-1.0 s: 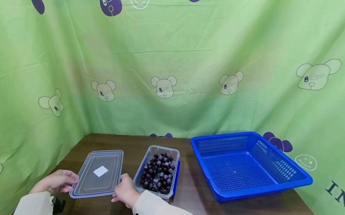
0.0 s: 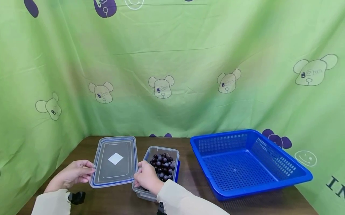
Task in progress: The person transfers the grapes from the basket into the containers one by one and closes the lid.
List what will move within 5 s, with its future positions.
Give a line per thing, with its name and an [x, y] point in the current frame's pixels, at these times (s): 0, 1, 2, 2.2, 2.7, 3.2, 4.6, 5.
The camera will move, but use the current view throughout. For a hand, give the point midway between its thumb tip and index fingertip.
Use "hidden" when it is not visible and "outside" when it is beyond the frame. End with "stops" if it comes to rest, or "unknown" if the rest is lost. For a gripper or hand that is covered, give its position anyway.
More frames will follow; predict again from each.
clear plastic lid with diamond sticker: [115, 160] [144, 152] [152, 145] [154, 146] [151, 146] [151, 148] [159, 139] [157, 139]
left hand: [105, 170] [137, 162] [142, 155] [142, 155] [138, 154] [139, 153] [148, 140] [146, 135]
right hand: [145, 172] [174, 162] [186, 151] [185, 146] [181, 148] [180, 146] [188, 134] [188, 132]

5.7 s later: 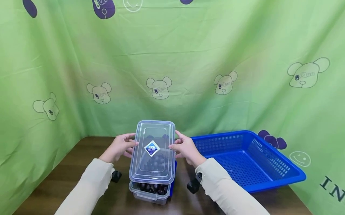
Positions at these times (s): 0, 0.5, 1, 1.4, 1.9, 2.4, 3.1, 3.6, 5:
clear plastic lid with diamond sticker: [153, 150] [153, 148] [153, 152] [153, 154] [154, 158] [154, 162] [155, 163] [154, 165] [154, 166]
left hand: [147, 139] [147, 140] [150, 143] [150, 146] [150, 151] [152, 155] [152, 157] [152, 159] [151, 160]
right hand: [181, 138] [180, 137] [179, 143] [180, 145] [179, 151] [179, 156] [180, 158] [178, 160] [178, 164]

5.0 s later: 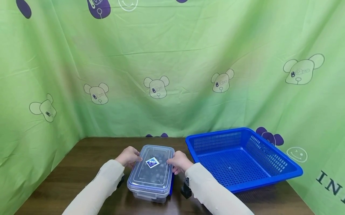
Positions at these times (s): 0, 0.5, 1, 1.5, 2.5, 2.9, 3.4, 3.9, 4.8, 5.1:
right hand: [177, 162] [177, 162] [178, 164] [178, 165] [181, 164] [181, 169] [180, 169] [182, 165] [177, 167] [177, 167]

